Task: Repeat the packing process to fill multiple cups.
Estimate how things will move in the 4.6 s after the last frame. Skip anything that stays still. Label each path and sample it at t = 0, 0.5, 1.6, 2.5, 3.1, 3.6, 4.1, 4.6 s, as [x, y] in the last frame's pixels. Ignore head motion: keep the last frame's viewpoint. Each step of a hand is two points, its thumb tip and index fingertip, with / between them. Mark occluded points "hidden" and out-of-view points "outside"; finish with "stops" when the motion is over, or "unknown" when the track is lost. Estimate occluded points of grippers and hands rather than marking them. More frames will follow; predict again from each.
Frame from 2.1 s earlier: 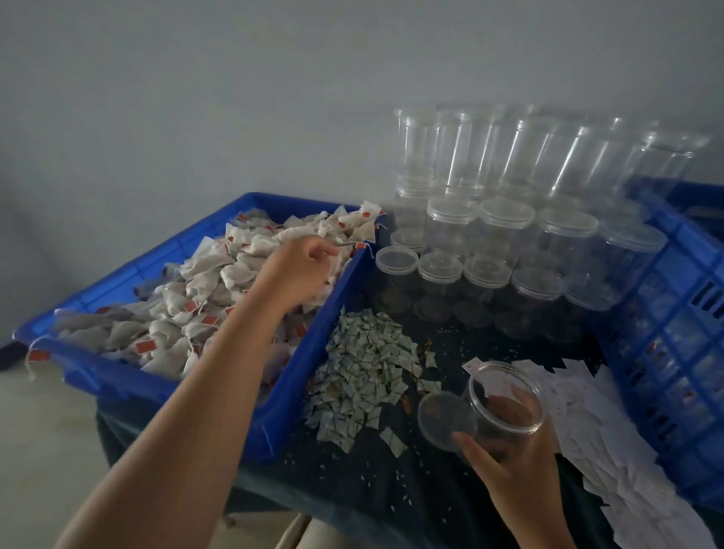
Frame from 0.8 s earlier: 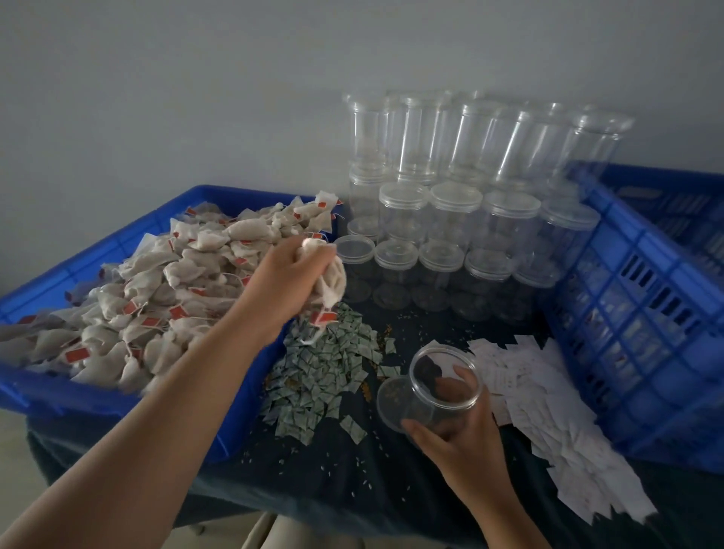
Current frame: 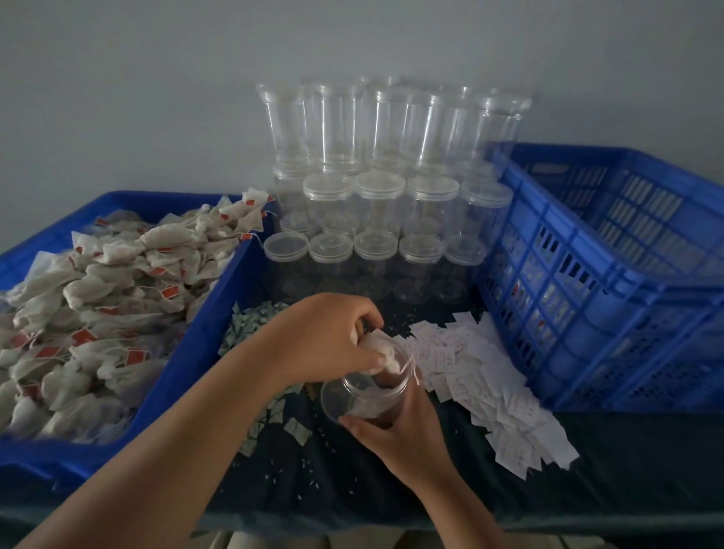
white tea bag with red tag: [381, 354] [388, 360] [375, 390] hidden hidden hidden hidden hidden
white tea bag with red tag: hidden hidden [191, 269] [375, 399] [377, 394] [374, 395] hidden hidden
white tea bag with red tag: hidden hidden hidden hidden hidden [231, 259] [375, 380] [368, 385]
left hand: [388, 355]/[383, 326] [377, 352]/[413, 299] [179, 282]/[181, 286] [385, 372]/[375, 370] [164, 304]/[169, 296] [217, 227]/[222, 243] [374, 341]/[391, 353] [297, 347]/[300, 340]

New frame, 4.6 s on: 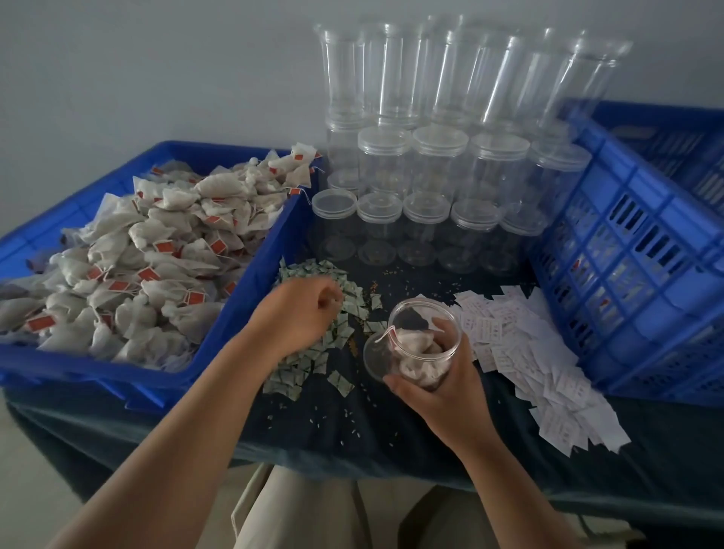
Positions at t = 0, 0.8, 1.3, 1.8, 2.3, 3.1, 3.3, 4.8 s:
clear plastic jar: [421, 345] [423, 347] [446, 332] [520, 343] [495, 347] [488, 349] [491, 351] [437, 352]
clear round lid: [381, 357] [381, 357] [381, 357] [381, 357] [381, 357] [381, 357] [381, 357] [446, 331]
white tea bag with red tag: [416, 344] [413, 344] [434, 333] [512, 349] [491, 351] [483, 354] [486, 359] hidden
small green sachet: hidden [426, 326] [448, 335] [518, 342] [499, 347] [495, 348] [495, 349] hidden
white paper slip: hidden hidden hidden [456, 322] [452, 314] [486, 287] [493, 326] [440, 345]
left hand: [344, 302]/[347, 295] [418, 308]/[430, 305] [391, 279]/[400, 286] [451, 329]/[450, 309] [440, 303]/[445, 298] [473, 278]/[474, 276] [482, 314]/[482, 312] [475, 371]/[467, 292]
right hand: [385, 384]/[429, 322] [384, 380]/[429, 323] [403, 365]/[453, 312] [472, 361]/[535, 328] [452, 371]/[514, 324] [447, 375]/[503, 331] [445, 373]/[502, 330] [406, 381]/[439, 334]

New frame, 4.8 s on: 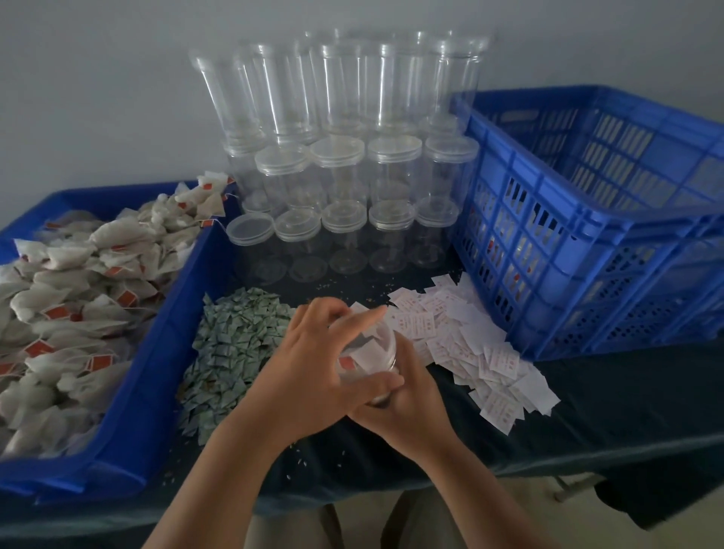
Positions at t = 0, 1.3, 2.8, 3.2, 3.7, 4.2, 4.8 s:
clear plastic jar: [369, 362] hidden [388, 375] [380, 399] [376, 383] [372, 375] [366, 364]
clear round lid: [364, 343] [383, 347] [387, 363] [375, 347] [372, 365] [377, 358] [364, 348]
left hand: [395, 379]/[381, 300] [409, 339]/[367, 306] [432, 381]/[410, 366] [408, 334]/[372, 307] [403, 372]/[413, 331] [393, 357]/[398, 352] [404, 344]/[383, 301]
right hand: [344, 398]/[366, 345] [337, 404]/[351, 354] [350, 407]/[361, 349] [342, 414]/[352, 361] [341, 414]/[355, 351] [346, 411]/[358, 353] [349, 399]/[366, 309]

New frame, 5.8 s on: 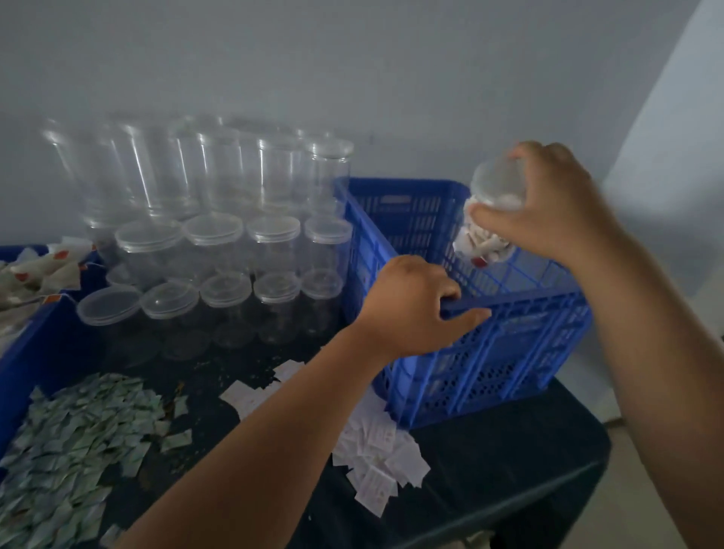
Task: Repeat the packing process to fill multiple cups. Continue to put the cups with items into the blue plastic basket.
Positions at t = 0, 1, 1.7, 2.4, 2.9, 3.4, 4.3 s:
clear plastic jar: [159, 264] [159, 264] [159, 264] [159, 264] [133, 290] [166, 446] [170, 488]
clear round lid: [149, 234] [149, 234] [149, 234] [149, 234] [107, 259] [154, 403] [168, 436]
left hand: [480, 306]/[443, 316] [473, 301]/[424, 317] [179, 422]/[163, 466] [166, 449]/[147, 489] [161, 446]/[146, 482] [138, 442]/[140, 471] [201, 511]/[156, 420]
right hand: [470, 210]/[506, 161] [450, 289]/[444, 284] [262, 389]/[283, 399] [108, 260]/[152, 211] [95, 290]/[83, 243] [125, 455]/[154, 344] [119, 448]/[173, 431]

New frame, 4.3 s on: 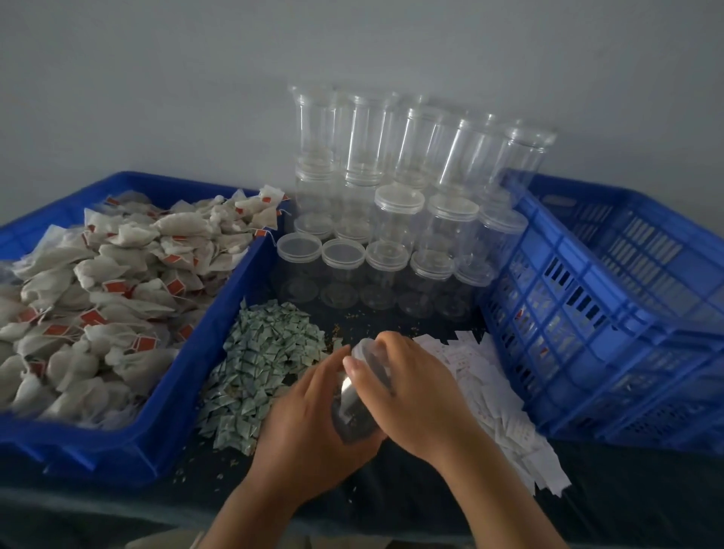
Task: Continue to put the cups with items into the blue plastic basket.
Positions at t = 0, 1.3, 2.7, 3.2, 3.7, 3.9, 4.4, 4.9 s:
clear plastic jar: [358, 405] [346, 405] [329, 380] [315, 385] [316, 385] [316, 385] [312, 394] [316, 388]
clear round lid: [371, 362] [415, 372] hidden [369, 424] stops
white tea bag with red tag: hidden hidden [169, 299] [283, 251] [384, 329] [396, 317] [306, 365] [311, 414]
white tea bag with red tag: hidden hidden [101, 336] [231, 303] [355, 363] [355, 363] [369, 363] [378, 363]
white tea bag with red tag: hidden hidden [134, 308] [244, 234] [356, 339] stops
left hand: [387, 432]/[361, 346] [365, 451]/[341, 362] [316, 420]/[291, 383] [335, 416]/[295, 354] [335, 421]/[304, 357] stops
right hand: [351, 358]/[370, 360] [425, 338]/[393, 350] [170, 292]/[180, 287] [283, 237]/[284, 230] [373, 327]/[377, 322] [393, 305]/[395, 303] [302, 358]/[307, 351] [370, 364]/[389, 363]

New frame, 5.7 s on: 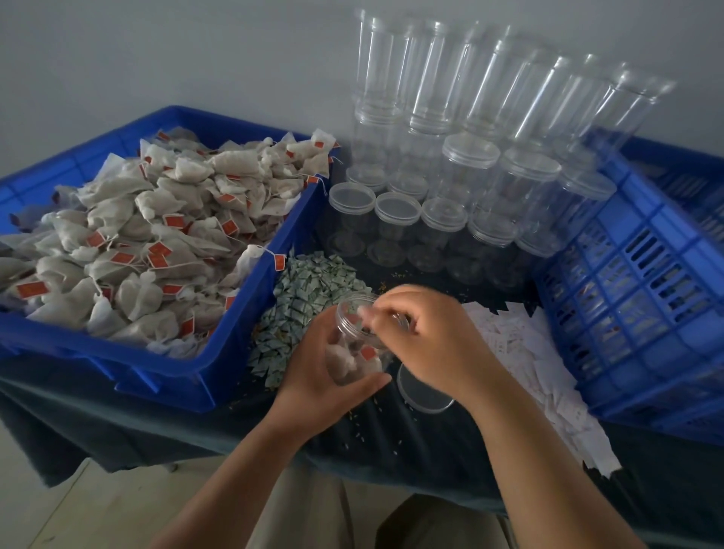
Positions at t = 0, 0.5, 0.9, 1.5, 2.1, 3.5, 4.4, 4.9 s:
clear plastic jar: [362, 343] [364, 341] [362, 342] [351, 360] [359, 337] [362, 347] stops
white tea bag with red tag: [409, 291] [408, 288] [370, 313] [363, 329] [357, 345] hidden hidden hidden
white tea bag with red tag: [244, 264] [244, 264] [244, 264] [251, 258] [364, 251] hidden hidden hidden
white tea bag with red tag: hidden hidden hidden hidden hidden [258, 190] [369, 349] [359, 337]
left hand: [382, 371]/[365, 310] [387, 376]/[358, 307] [384, 377]/[357, 307] [386, 376]/[363, 322] [380, 373]/[342, 299] [383, 377]/[354, 308] [393, 383]/[352, 302] [382, 374]/[346, 303]
right hand: [367, 305]/[368, 324] [408, 287]/[414, 300] [377, 321]/[370, 312] [245, 261]/[267, 249] [371, 235]/[378, 236] [256, 199]/[260, 191] [365, 326]/[345, 343] [377, 323]/[381, 315]

